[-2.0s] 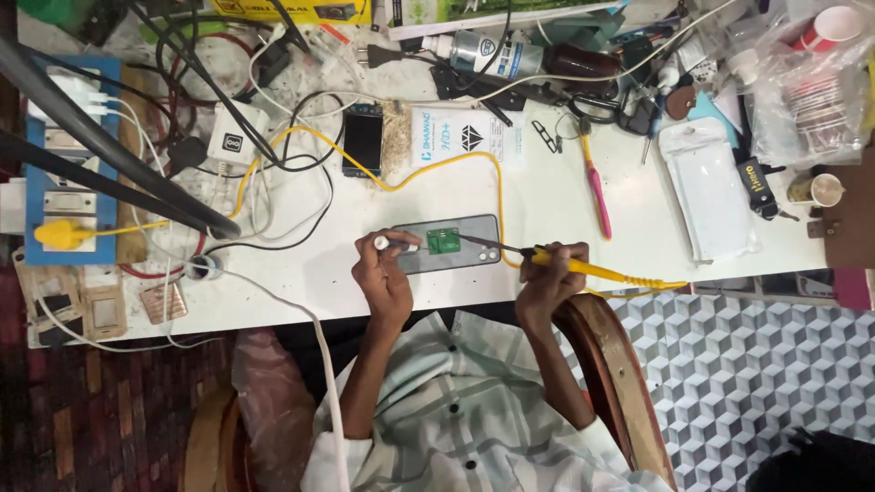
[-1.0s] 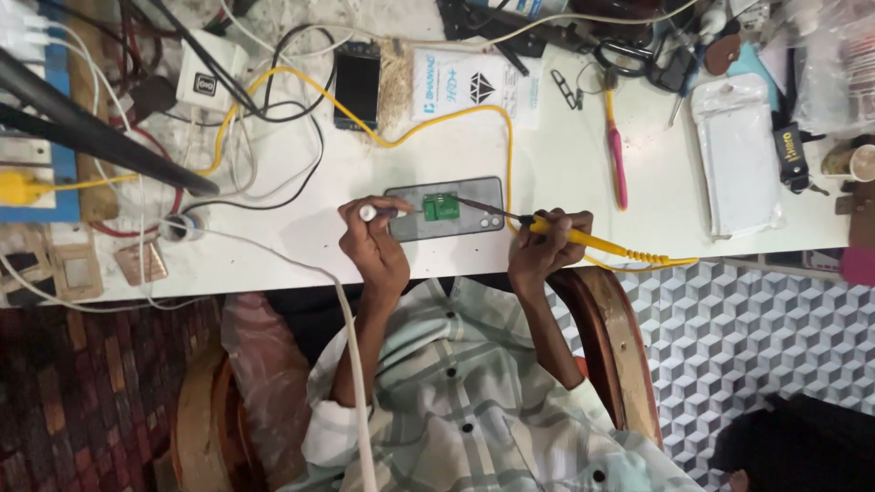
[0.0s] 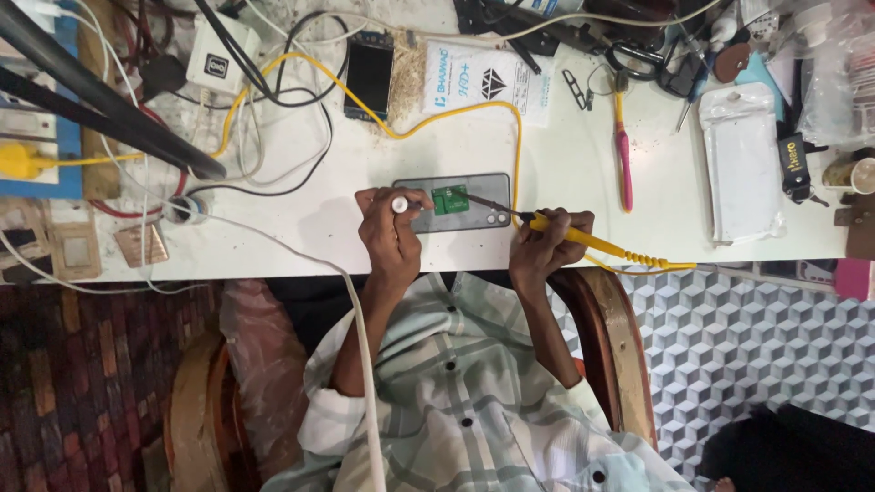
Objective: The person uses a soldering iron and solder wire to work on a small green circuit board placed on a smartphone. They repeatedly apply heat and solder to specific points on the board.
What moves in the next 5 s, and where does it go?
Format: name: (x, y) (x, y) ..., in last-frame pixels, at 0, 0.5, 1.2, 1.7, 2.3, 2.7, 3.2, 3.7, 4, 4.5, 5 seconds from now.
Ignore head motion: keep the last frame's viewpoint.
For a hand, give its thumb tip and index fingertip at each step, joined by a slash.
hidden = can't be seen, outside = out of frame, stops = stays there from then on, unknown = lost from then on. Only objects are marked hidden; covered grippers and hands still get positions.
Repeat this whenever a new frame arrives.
yellow soldering iron: (563, 231) (564, 230) (553, 234) (526, 218) (514, 217) (535, 234) (584, 223) (571, 226) (567, 229) stops
left hand: (404, 201)/(417, 197) (409, 204)/(418, 196) (412, 205)/(423, 207) (414, 213)/(425, 207) (408, 221)/(424, 204) (400, 219)/(417, 203) (391, 204)/(409, 197) (396, 209)/(411, 198) (395, 205)/(414, 200) (403, 215)/(416, 203) (404, 213)/(418, 205)
right hand: (567, 215)/(553, 219) (569, 217)/(553, 219) (555, 216)/(546, 222) (511, 199)/(505, 181) (474, 193)/(489, 201) (509, 203)/(515, 210) (589, 205)/(571, 211) (574, 211)/(560, 216) (565, 211)/(553, 218) (566, 215)/(553, 219) (562, 220)/(552, 225)

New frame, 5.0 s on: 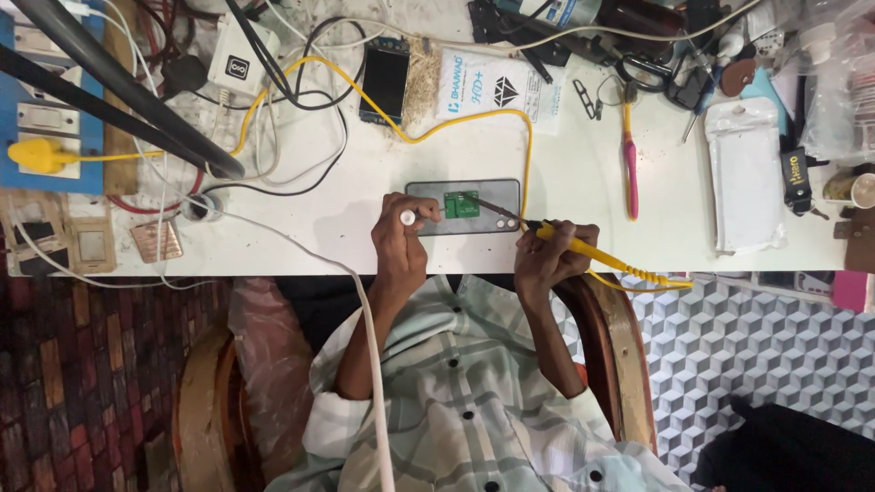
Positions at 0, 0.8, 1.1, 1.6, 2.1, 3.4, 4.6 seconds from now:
yellow soldering iron: (571, 243) (554, 234) (551, 218) (581, 242) (566, 246) (551, 244) (543, 213)
thin white-capped tool: (409, 217) (420, 229) (422, 229) (416, 222) (410, 221) (416, 230) (420, 231)
right hand: (570, 229)/(559, 233) (519, 201)/(525, 200) (512, 191)/(519, 213) (582, 225)/(567, 232) (569, 229)/(557, 238) (527, 216)/(533, 209) (509, 193)/(519, 191)

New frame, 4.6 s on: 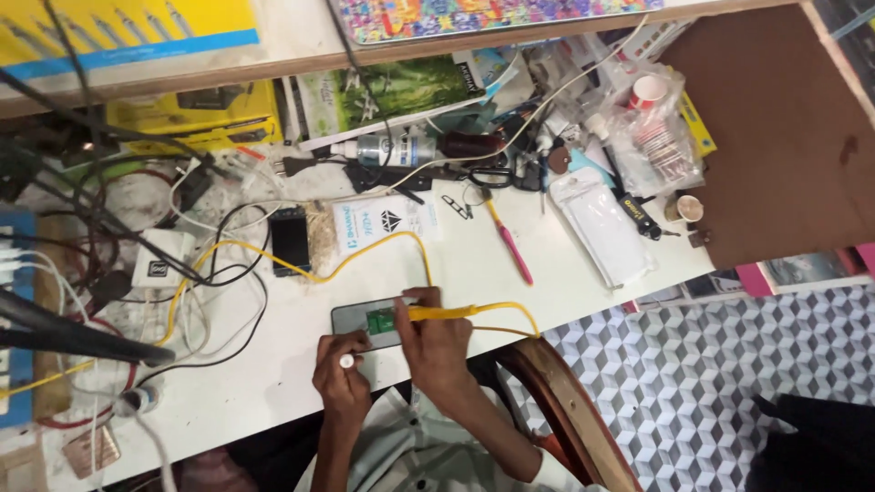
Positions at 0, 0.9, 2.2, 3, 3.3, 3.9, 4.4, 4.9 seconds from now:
yellow soldering iron: (432, 313) (500, 319) (481, 320) (445, 314) (437, 326) (457, 317) (459, 322) (472, 344)
thin white-capped tool: (347, 361) (352, 360) (356, 361) hidden hidden (321, 354) (335, 345) (343, 355)
small green circuit board: (380, 320) (380, 320) (360, 332) (356, 333) (356, 333) (356, 333) (356, 333) (363, 327)
grey smartphone: (380, 324) (380, 324) (365, 333) (361, 338) (361, 338) (361, 338) (368, 325) (373, 328)
left hand: (349, 350)/(360, 339) (351, 348)/(359, 348) (353, 353)/(362, 343) (345, 377)/(341, 368) (354, 387)/(346, 380) (327, 346)/(329, 338) (335, 351)/(333, 323) (355, 351)/(343, 322)
right hand: (399, 307)/(408, 302) (493, 304)/(490, 314) (466, 303)/(472, 314) (421, 307)/(415, 303) (412, 315)/(405, 312) (431, 316)/(418, 309) (431, 312)/(423, 310) (441, 322)/(452, 333)

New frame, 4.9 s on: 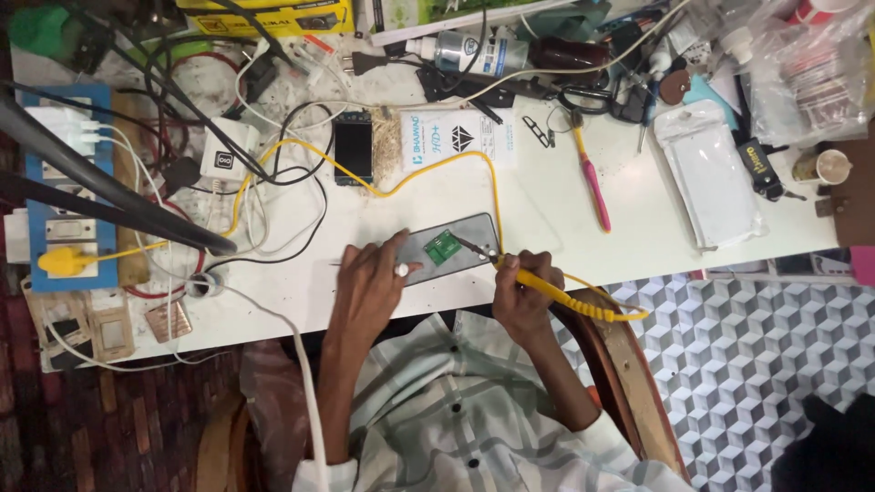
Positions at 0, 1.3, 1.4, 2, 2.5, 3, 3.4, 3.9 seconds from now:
yellow soldering iron: (539, 284) (539, 296) (538, 296) (552, 298) (553, 301) (558, 288) (551, 293) (553, 296)
thin white-capped tool: (401, 269) (371, 247) (373, 248) (373, 252) (368, 252) (381, 255) (379, 258) (371, 257)
small green circuit board: (442, 247) (436, 246) (436, 247) (408, 257) (393, 268) (407, 267) stops
grey smartphone: (444, 249) (440, 248) (439, 248) (422, 254) stops
left hand: (414, 267)/(405, 236) (381, 248)/(389, 245) (383, 248)/(391, 246) (378, 250)/(388, 248) (370, 250)/(379, 247) (385, 251)/(393, 249) (380, 254)/(390, 250) (376, 252)/(384, 252)
right hand: (509, 254)/(519, 268) (517, 261)/(521, 284) (517, 264)/(520, 285) (539, 274)/(541, 286) (544, 282)/(538, 285) (547, 271)/(545, 276) (538, 273)/(538, 281) (543, 279)/(540, 283)

